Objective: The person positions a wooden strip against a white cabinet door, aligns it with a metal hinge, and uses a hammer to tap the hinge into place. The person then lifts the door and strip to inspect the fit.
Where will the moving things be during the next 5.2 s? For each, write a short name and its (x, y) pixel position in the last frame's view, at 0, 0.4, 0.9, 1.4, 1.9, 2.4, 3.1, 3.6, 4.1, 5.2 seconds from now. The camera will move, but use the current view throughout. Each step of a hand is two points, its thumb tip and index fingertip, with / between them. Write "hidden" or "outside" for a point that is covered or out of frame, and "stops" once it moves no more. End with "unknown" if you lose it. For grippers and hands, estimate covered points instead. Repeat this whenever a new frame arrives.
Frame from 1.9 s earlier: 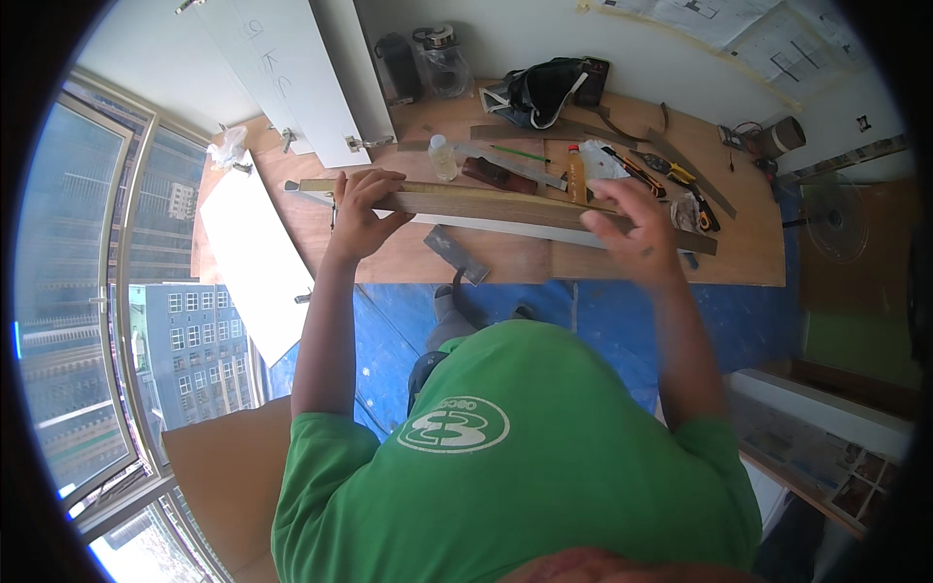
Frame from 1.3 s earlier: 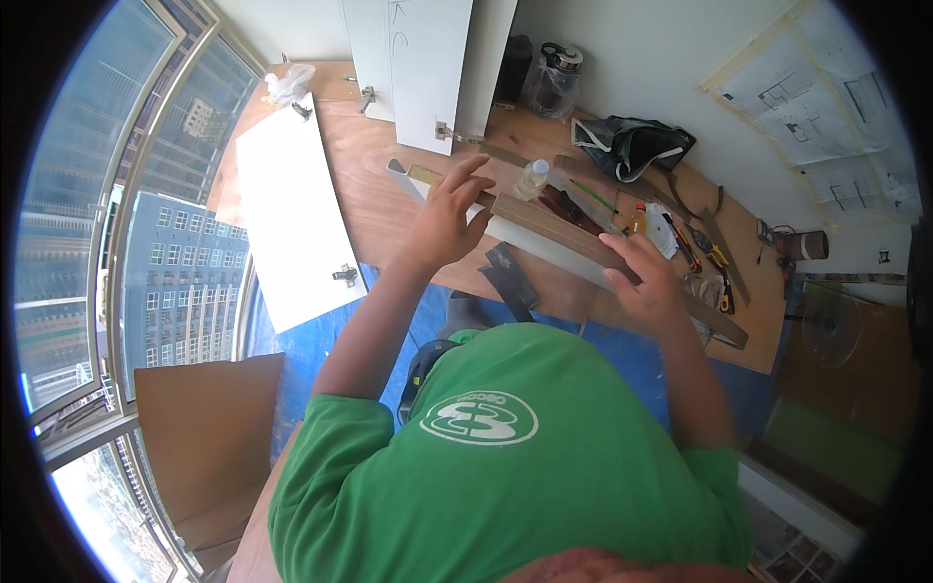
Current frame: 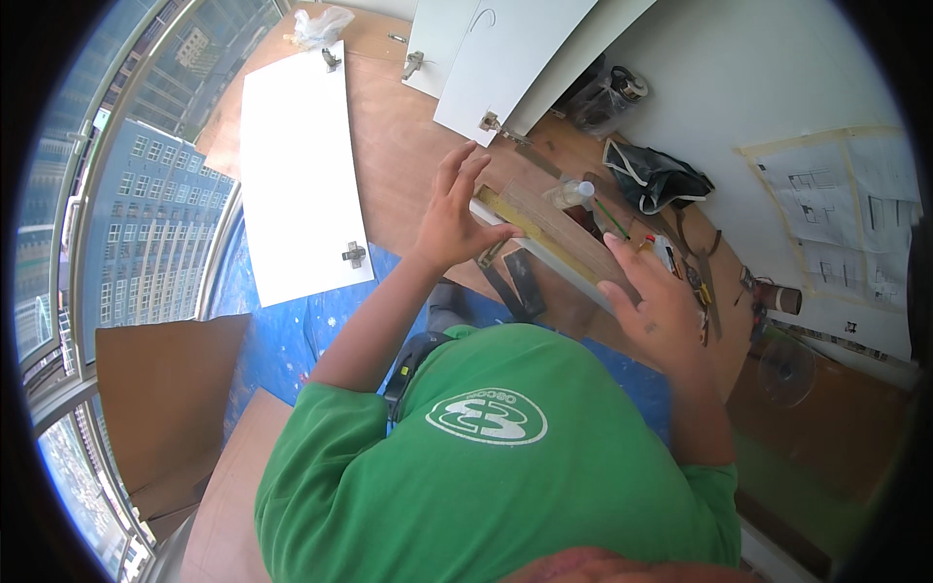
wood-grain edge strip: (580, 245) (564, 240) (553, 240) (553, 241) (554, 239) (555, 236) (553, 234) (549, 230) (549, 229) (555, 220)
left hand: (516, 237)/(487, 155) (514, 226)/(492, 174) (484, 215)/(491, 182) (481, 215)/(488, 184) (484, 209)/(491, 182) (487, 205)/(492, 181) (488, 202)/(494, 177) (489, 203)/(494, 180) (490, 202)/(495, 178) (497, 194)/(500, 170)
right hand: (607, 291)/(611, 242) (586, 276)/(588, 234) (580, 276)/(579, 236) (578, 278)/(576, 237) (578, 274)/(577, 233) (578, 271)/(577, 229) (551, 255)/(552, 209) (553, 251)/(552, 209) (551, 249)/(550, 207) (546, 227)/(548, 196)

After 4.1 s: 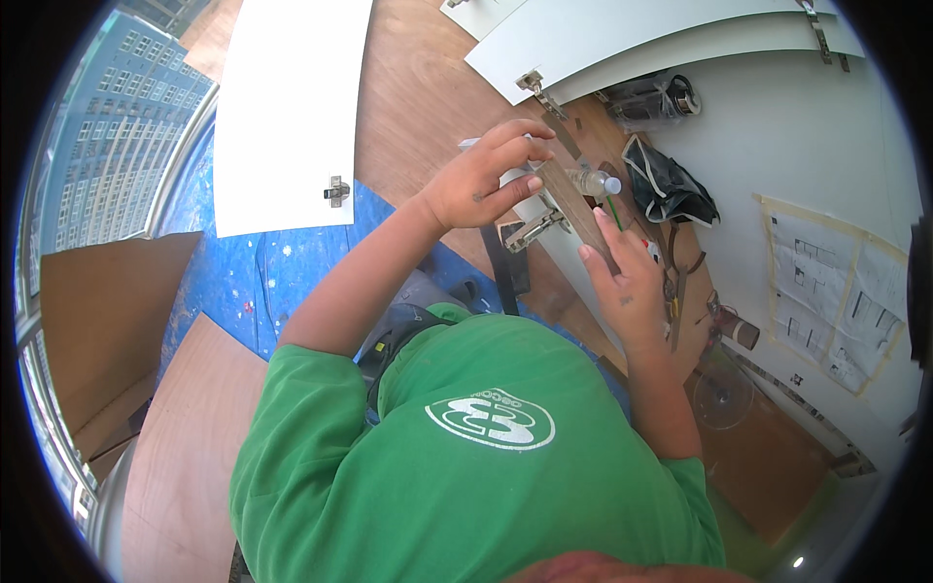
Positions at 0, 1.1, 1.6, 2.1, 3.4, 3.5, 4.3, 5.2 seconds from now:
wood-grain edge strip: (592, 233) (601, 226) (599, 225) (599, 225) (610, 222) (610, 222) (609, 215) (604, 216)
left hand: (535, 182)/(549, 157) (546, 175)/(557, 150) (546, 177)/(557, 152) (547, 183)/(554, 155) (570, 152)/(560, 148) (570, 153)/(560, 148) (573, 155)/(564, 145) (554, 180)/(561, 147)
right hand: (584, 252)/(598, 208) (584, 227)/(598, 194) (586, 230)/(598, 197) (584, 230)/(597, 196) (594, 224)/(610, 198) (594, 225)/(610, 198) (596, 220)/(611, 198) (590, 226)/(608, 203)

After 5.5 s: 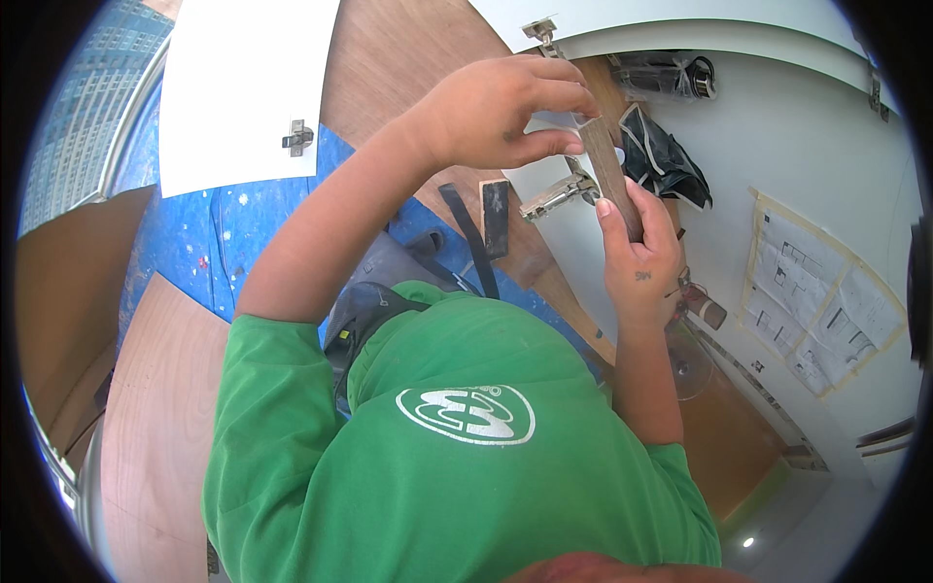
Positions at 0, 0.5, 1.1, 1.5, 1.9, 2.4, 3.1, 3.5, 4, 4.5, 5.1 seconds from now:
wood-grain edge strip: (621, 200) (621, 200) (618, 202) (633, 206) (648, 241) (649, 277) (636, 261) (651, 274) (648, 275) (639, 259) (636, 253)
left hand: (573, 149)/(589, 114) (594, 142)/(586, 109) (590, 131)/(579, 124) (593, 177)/(628, 157) (602, 166)/(630, 151) (607, 164)/(629, 143) (586, 167)/(613, 137) stops
right hand: (601, 207)/(624, 183) (599, 204)/(624, 180) (595, 206)/(619, 178) (608, 206)/(633, 172) (640, 270)/(661, 215) (654, 387)/(651, 366) (669, 380)/(670, 364) (676, 390)/(672, 358) (660, 320)/(664, 306) (639, 262)/(639, 278) (633, 256)/(638, 279)

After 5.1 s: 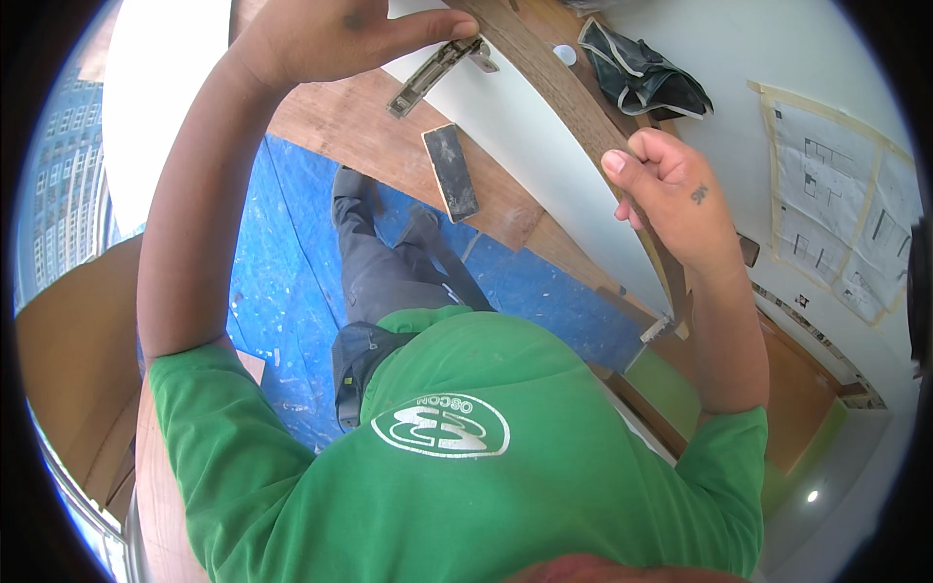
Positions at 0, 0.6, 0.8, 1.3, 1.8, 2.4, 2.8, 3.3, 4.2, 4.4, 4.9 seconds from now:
wood-grain edge strip: (598, 134) (594, 138) (592, 138) (594, 133) (595, 134) (608, 153) (615, 168) (612, 168) (610, 165) (601, 170) (621, 193)
left hand: (470, 29)/outside (468, 32)/outside (468, 35)/outside (473, 42)/outside (539, 94)/(557, 69) (543, 98)/(562, 73) (541, 100)/(557, 78) (537, 102)/(555, 80) (528, 104)/(547, 76) (561, 140)/(609, 116) (590, 178)/(609, 169)
right hand: (604, 151)/(624, 184) (598, 157)/(633, 192) (597, 157)/(631, 192) (598, 156)/(633, 187) (597, 156)/(626, 187) (616, 177)/(635, 200) (632, 200)/(645, 224) (626, 195)/(642, 223) (619, 197)/(642, 218) (614, 201)/(633, 219) (631, 224)/(643, 231)

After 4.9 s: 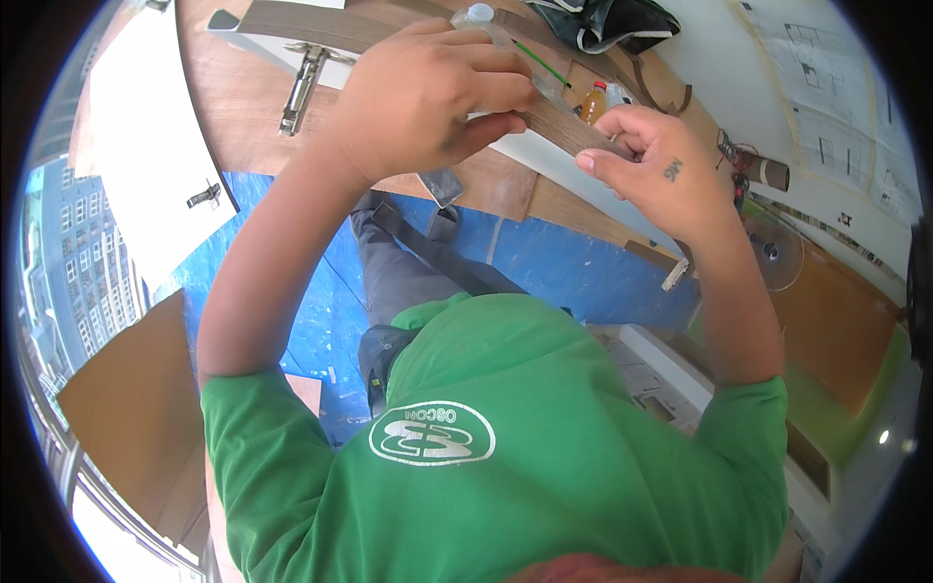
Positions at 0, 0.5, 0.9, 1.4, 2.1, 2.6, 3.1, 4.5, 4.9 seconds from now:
wood-grain edge strip: (554, 124) (572, 134) (572, 131) (572, 134) (605, 148) (602, 147) (585, 145) (639, 178) (641, 175)
left hand: (508, 119)/(519, 102) (510, 119)/(525, 100) (511, 116)/(520, 94) (536, 133)/(571, 104) (569, 141)/(588, 129) (563, 139)/(579, 126) unknown
right hand: (582, 155)/(607, 160) (612, 175)/(653, 192) (608, 171)/(645, 189) (608, 164)/(640, 186) (664, 205)/(682, 222) (655, 197)/(672, 212) (652, 198)/(674, 217) (674, 222)/(687, 229) (700, 240)/(714, 254)

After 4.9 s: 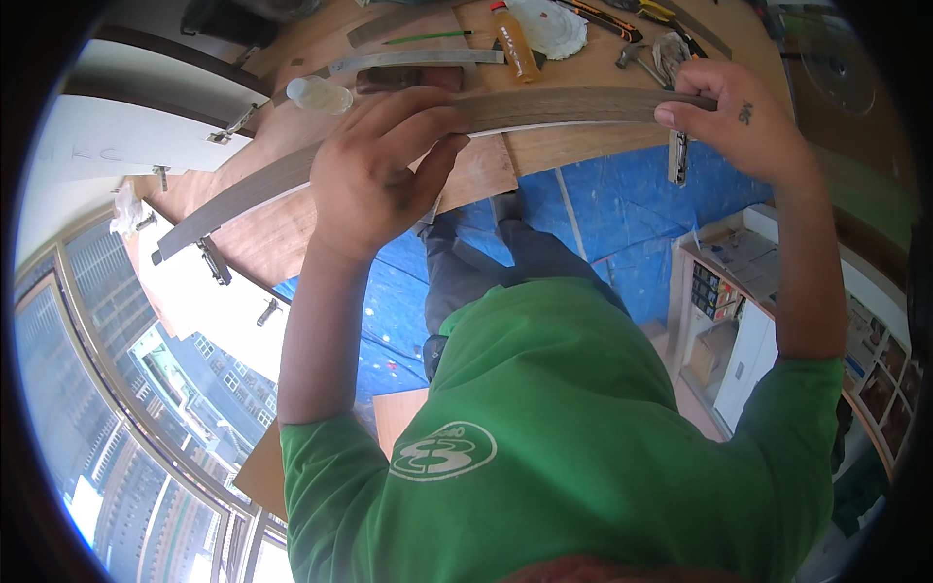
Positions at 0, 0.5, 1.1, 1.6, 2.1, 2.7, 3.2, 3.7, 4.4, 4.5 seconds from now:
wood-grain edge strip: (484, 112) (476, 109) (477, 109) (483, 110) (426, 120) (600, 98) (599, 98) (612, 100) (543, 106) (543, 105)
left hand: (453, 138)/(457, 124) (452, 136)/(452, 121) (449, 136)/(452, 122) (451, 144)/(451, 123) (587, 123)/(590, 104) (583, 117)/(586, 102) (580, 117)/(584, 106) (621, 115)/(634, 94) (657, 119)/(657, 109) (657, 119)/(658, 110)
right hand: (663, 114)/(702, 119) (648, 106)/(684, 113) (641, 105)/(682, 110) (638, 105)/(678, 113) (635, 106)/(663, 106) (697, 120)/(715, 120) (690, 118)/(711, 117) (687, 116)/(705, 113) (730, 114)/(752, 118) (729, 114)/(751, 118)

